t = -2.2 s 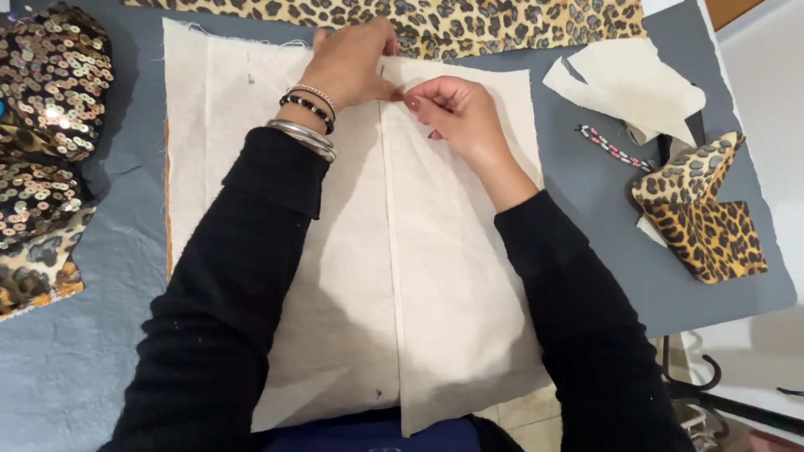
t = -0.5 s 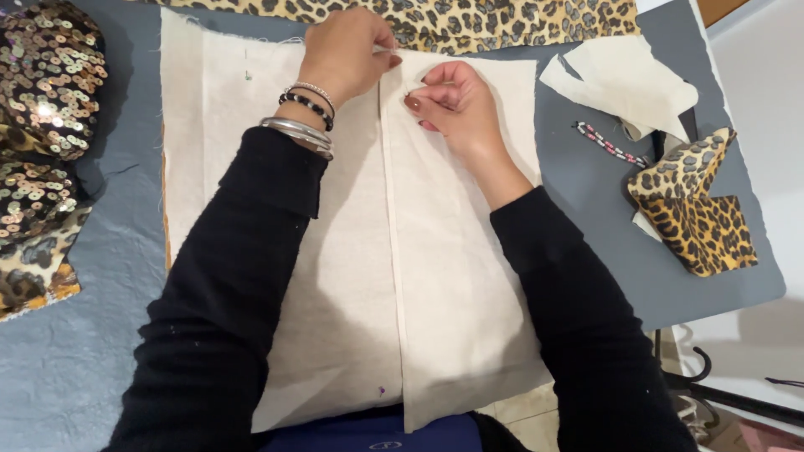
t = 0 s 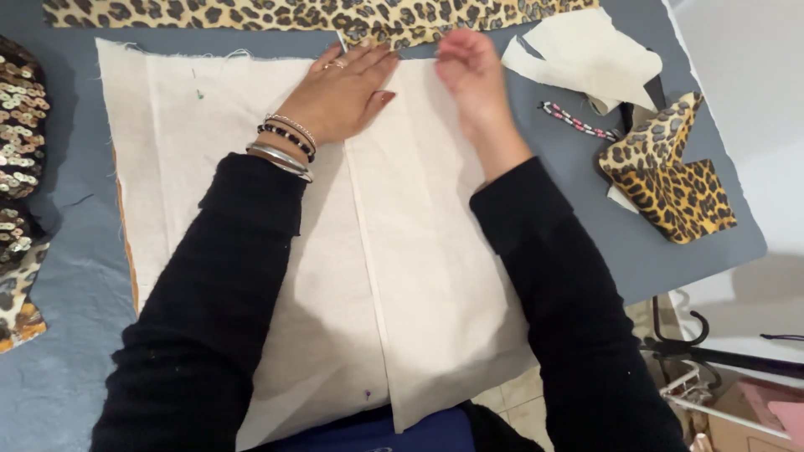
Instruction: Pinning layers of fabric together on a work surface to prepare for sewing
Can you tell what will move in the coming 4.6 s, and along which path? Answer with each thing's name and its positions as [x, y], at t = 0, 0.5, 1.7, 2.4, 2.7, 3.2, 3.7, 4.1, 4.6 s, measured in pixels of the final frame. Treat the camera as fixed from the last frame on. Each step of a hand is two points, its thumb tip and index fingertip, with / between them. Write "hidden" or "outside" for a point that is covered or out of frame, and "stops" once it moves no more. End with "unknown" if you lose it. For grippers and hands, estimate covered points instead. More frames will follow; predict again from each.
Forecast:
cream layered fabric panel: [324, 232] [324, 232] [324, 232] [324, 232] [324, 232] [331, 215] [342, 212] stops
blue-headed sewing pin: hidden hidden outside [502, 99] [525, 104] [554, 82] [502, 96] stops
left hand: [390, 93]/[396, 56] [456, 131]/[452, 82] [457, 109]/[464, 87] [470, 127]/[458, 87] [467, 93]/[450, 54] [466, 94]/[454, 60] [480, 74]/[474, 72] [479, 72]/[479, 70] [481, 81]/[479, 74]
right hand: [439, 64]/[446, 39] [466, 47]/[479, 21] outside [527, 60]/[528, 64] [524, 89]/[529, 88] [542, 87]/[537, 91] [486, 94]/[485, 99] [486, 93]/[486, 99] [481, 90]/[482, 98]

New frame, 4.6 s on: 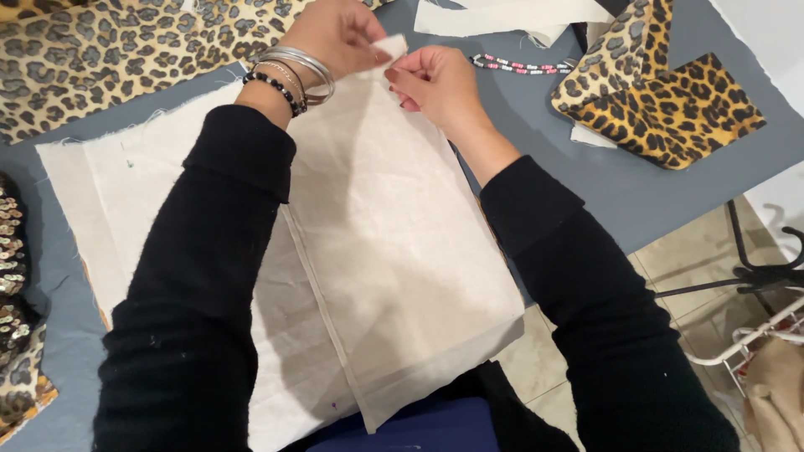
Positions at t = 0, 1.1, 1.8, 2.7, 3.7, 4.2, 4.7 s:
cream layered fabric panel: [276, 234] [293, 250] [293, 250] [317, 236] [294, 243] [288, 248] [288, 242]
blue-headed sewing pin: [388, 73] hidden hidden hidden [385, 52] stops
left hand: [388, 60]/[382, 54] [367, 159]/[346, 94] [211, 196]/[160, 137] [122, 164]/[91, 155] [103, 154]/[69, 136] [94, 162]/[74, 155] [92, 156]/[70, 142]
right hand: [387, 71]/[392, 78] [356, 118]/[364, 53] [346, 123]/[363, 59] [361, 117]/[371, 58] [125, 135]/[132, 117] [111, 130]/[109, 122] [109, 130]/[109, 119]

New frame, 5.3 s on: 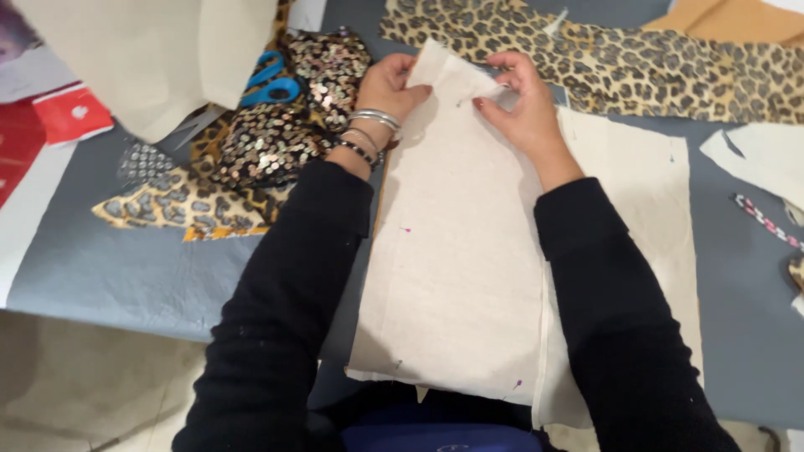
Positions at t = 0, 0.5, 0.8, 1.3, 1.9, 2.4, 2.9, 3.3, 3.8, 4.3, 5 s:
green-headed sewing pin: [461, 102] hidden hidden hidden [474, 119] [458, 80] [450, 88] [449, 88] [446, 90] [448, 93] [442, 91]
left hand: [430, 86]/[422, 71] [428, 87]/[425, 69] [433, 87]/[428, 73] [436, 89]/[428, 76] [431, 89]/[424, 78] [432, 88]/[426, 75] [432, 86]/[426, 74] [434, 87]/[426, 74] [440, 90]/[429, 68] [436, 89]/[435, 74] [414, 93]/[418, 50]
right hand: [478, 97]/[490, 60] [319, 63]/[313, 61] [317, 58]/[314, 43] [447, 105]/[465, 114] [481, 118]/[481, 120] [466, 84]/[459, 83] [460, 89]/[454, 88] [458, 90]/[453, 89] [457, 93]/[450, 92] [463, 94]/[455, 95] [524, 77]/[514, 65]

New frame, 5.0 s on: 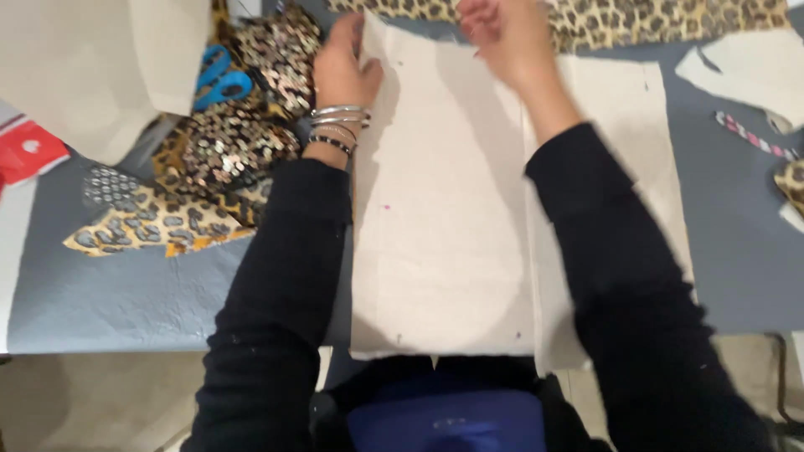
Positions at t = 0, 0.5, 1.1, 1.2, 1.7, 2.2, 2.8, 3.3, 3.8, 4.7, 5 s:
pale-headed sewing pin: hidden hidden [545, 76] [546, 83] [536, 45] [537, 56] [536, 57] [535, 55] [534, 56] [532, 60] [526, 58]
left hand: [367, 66]/[361, 18] [426, 92]/[410, 57] [553, 124]/[536, 79] [552, 123]/[536, 78] [548, 117]/[526, 75] stops
right hand: [477, 30]/[464, 18] [547, 68]/[543, 68] [544, 79]/[550, 77] [549, 84]/[558, 83] [549, 56]/[539, 48] [554, 57]/[538, 59] [554, 59]/[539, 61] [555, 56]/[537, 61] [547, 60]/[537, 62] [545, 63]/[535, 63] [540, 60]/[529, 61]

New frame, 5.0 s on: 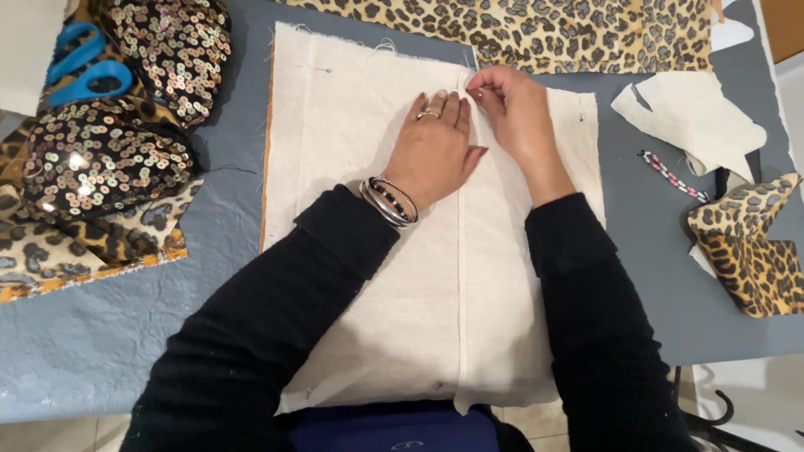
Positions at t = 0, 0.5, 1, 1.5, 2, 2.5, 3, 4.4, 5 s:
right hand: [482, 89]/[471, 89] [504, 77]/[495, 72] [492, 79]/[507, 79] [492, 82]/[498, 70] [505, 75]/[513, 68] [506, 77]/[511, 71] [508, 75]/[512, 68] [164, 19]/[170, 23] [620, 94]/[629, 99]

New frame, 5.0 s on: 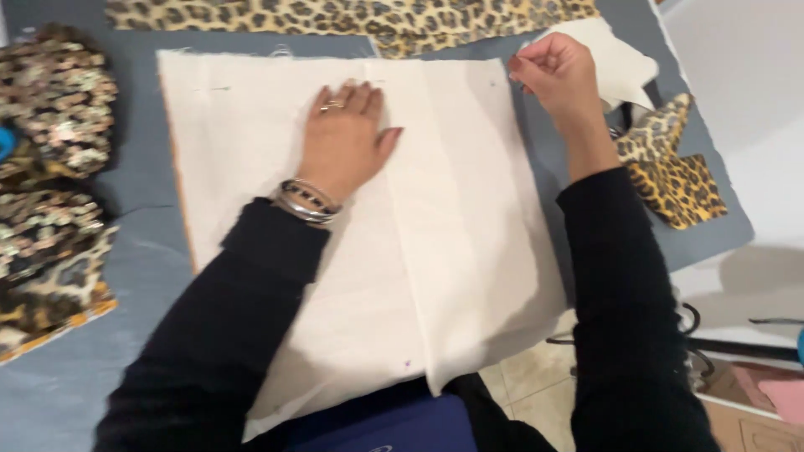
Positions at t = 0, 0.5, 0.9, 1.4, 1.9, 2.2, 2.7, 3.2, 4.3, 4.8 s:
left hand: [398, 129]/[377, 89] [452, 129]/[436, 91] [500, 123]/[481, 82] [499, 118]/[480, 81] [501, 114]/[500, 67] [500, 116]/[499, 78] [500, 118]/[497, 72] [498, 117]/[489, 82] stops
right hand: [507, 57]/[516, 59] [526, 80]/[523, 76] [504, 84]/[494, 77] [509, 88]/[506, 92] [517, 71]/[518, 72] [513, 71]/[514, 70] [503, 69]/[504, 70] [515, 64]/[509, 70] stops

